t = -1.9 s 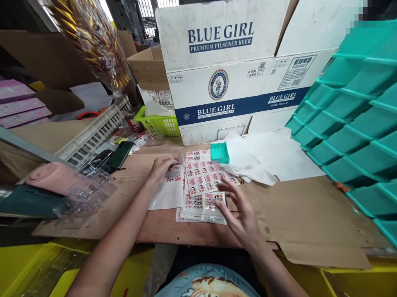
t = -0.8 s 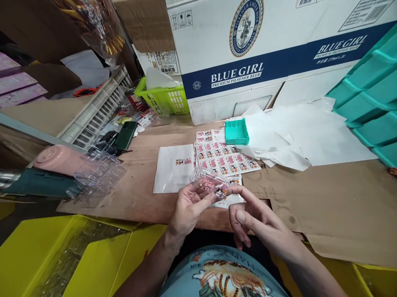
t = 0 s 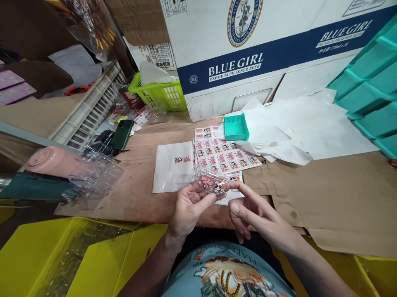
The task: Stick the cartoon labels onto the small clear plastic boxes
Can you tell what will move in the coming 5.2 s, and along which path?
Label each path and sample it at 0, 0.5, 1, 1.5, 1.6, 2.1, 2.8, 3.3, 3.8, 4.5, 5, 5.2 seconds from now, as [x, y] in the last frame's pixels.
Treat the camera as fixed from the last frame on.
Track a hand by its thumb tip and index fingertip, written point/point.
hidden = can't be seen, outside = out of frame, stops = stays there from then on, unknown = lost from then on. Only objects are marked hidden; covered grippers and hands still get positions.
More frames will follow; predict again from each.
small clear plastic box: [210, 184] [213, 184] [215, 180] [337, 190] [337, 192] [357, 198] stops
white label backing sheet: [174, 167] [174, 167] [174, 167] [174, 168] [174, 167] [199, 184] [204, 191] [200, 185] [201, 178] [187, 176] [154, 169] [154, 169]
cartoon label: [213, 186] [211, 185] [210, 178] [258, 186] [269, 188] [335, 199] stops
cartoon label: [182, 159] [182, 159] [182, 159] [182, 159] [181, 158] [198, 169] [209, 181] [214, 179] [258, 152] [218, 181] [230, 163] [196, 169]
left hand: [218, 195]/[217, 184] [211, 190]/[215, 186] [212, 184]/[213, 183] [176, 164]/[164, 151] [174, 163]/[166, 157] [182, 183]/[187, 172] [202, 181]/[201, 171] [209, 183]/[204, 174] [194, 161]/[181, 150] [198, 172]/[218, 162] [111, 185]/[79, 171] [101, 173]/[98, 172]
right hand: [231, 204]/[222, 185] [225, 201]/[219, 190] [234, 208]/[226, 181] [331, 189]/[367, 168] [311, 185]/[345, 160] [207, 167]/[210, 174] [210, 184]/[208, 178] [215, 181]/[210, 179] [269, 149]/[266, 153] [229, 191]/[230, 174] [238, 181]/[239, 166] [206, 196]/[208, 165]

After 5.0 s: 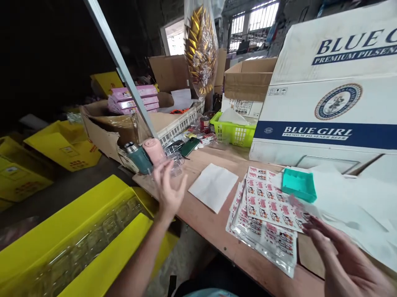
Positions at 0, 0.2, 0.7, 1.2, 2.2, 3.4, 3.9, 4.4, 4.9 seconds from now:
small clear plastic box: hidden [170, 166] [251, 206] [252, 220] [255, 221] outside outside stops
white label backing sheet: [213, 186] [213, 186] [213, 186] [213, 186] [213, 186] [212, 178] [313, 232] [373, 208] [338, 191]
small teal plastic tray: [299, 184] [299, 184] [299, 184] [299, 184] [299, 184] [299, 184] [299, 184] [343, 162] [359, 194]
cartoon label: [299, 210] [263, 198] [309, 178] [267, 228] [261, 224] hidden outside stops
left hand: [192, 177]/[181, 161] [183, 166]/[181, 165] [230, 188]/[255, 204] [249, 201]/[257, 205] [251, 204]/[263, 206] [219, 194]/[216, 186] [303, 227]/[307, 230] [334, 180]/[339, 184] [290, 187]/[289, 183]
right hand: [304, 230]/[306, 218] [263, 227]/[271, 201] [264, 218]/[300, 183] [328, 279]/[286, 235] [299, 254]/[276, 229] outside [326, 238]/[309, 216] outside [353, 224]/[346, 209]

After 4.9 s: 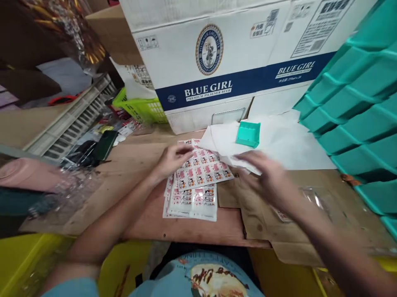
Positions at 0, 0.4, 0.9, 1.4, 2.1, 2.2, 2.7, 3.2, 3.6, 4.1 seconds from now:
sheet of cartoon labels: [202, 170] [195, 170] [172, 197] [173, 197] [178, 199] [177, 203] [151, 205] stops
cartoon label: hidden hidden [163, 167] [169, 171] [179, 158] [191, 146] [177, 172] [178, 183] [186, 181] [175, 182]
bunch of clear plastic boxes: [71, 191] [71, 191] [71, 191] [71, 191] [71, 191] [71, 191] [71, 191] [71, 191] [71, 191] [101, 177]
left hand: [197, 153]/[199, 148] [166, 187]/[174, 187] [156, 180]/[158, 176] [165, 172]/[168, 169] [169, 174]/[171, 171] [170, 173]/[171, 168] [182, 182]/[183, 179] [173, 182]/[178, 180] [79, 202]/[0, 203] [103, 186]/[90, 168]
right hand: [234, 166]/[232, 154] [189, 185]/[184, 180] [165, 166]/[174, 171] [170, 169]/[167, 167] [185, 150]/[186, 156] [193, 144]/[192, 148] [181, 165]/[186, 166] [182, 177]/[182, 183] [187, 187]/[193, 185] [178, 193]/[184, 189]

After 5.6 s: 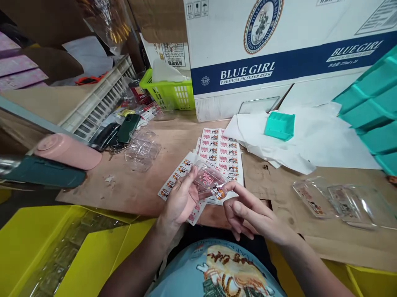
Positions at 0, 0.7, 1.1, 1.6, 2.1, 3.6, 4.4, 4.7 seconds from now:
small clear plastic box: [209, 181] [211, 176] [212, 176] [215, 176] [218, 176] [218, 173] [219, 175] [236, 179]
cartoon label: [214, 187] [214, 184] [213, 181] [215, 179] [216, 181] [216, 177] [216, 177] [229, 183]
left hand: [197, 168]/[208, 168] [201, 166]/[211, 166] [199, 166]/[209, 164] [198, 166]/[208, 166] [200, 166]/[211, 166] [199, 166]/[208, 165] [203, 168]/[211, 165] [209, 170]/[218, 164]
right hand: [231, 203]/[223, 197] [231, 197]/[223, 193] [229, 195]/[222, 193] [223, 184]/[228, 193] [228, 183]/[229, 193] [226, 179]/[227, 188] [228, 179]/[235, 188] [236, 183]/[246, 159]

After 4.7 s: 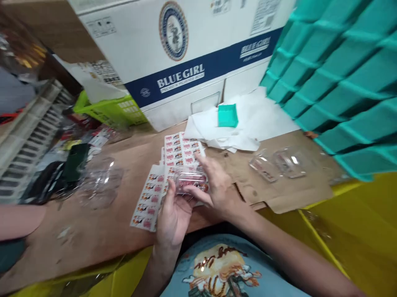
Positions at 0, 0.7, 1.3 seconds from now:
small clear plastic box: [190, 181] [253, 168] [253, 174]
left hand: [170, 180]/[178, 170] [169, 197]/[158, 180] [136, 198]/[131, 186]
right hand: [194, 184]/[199, 158] [254, 173]/[253, 154] [166, 181]/[159, 172]

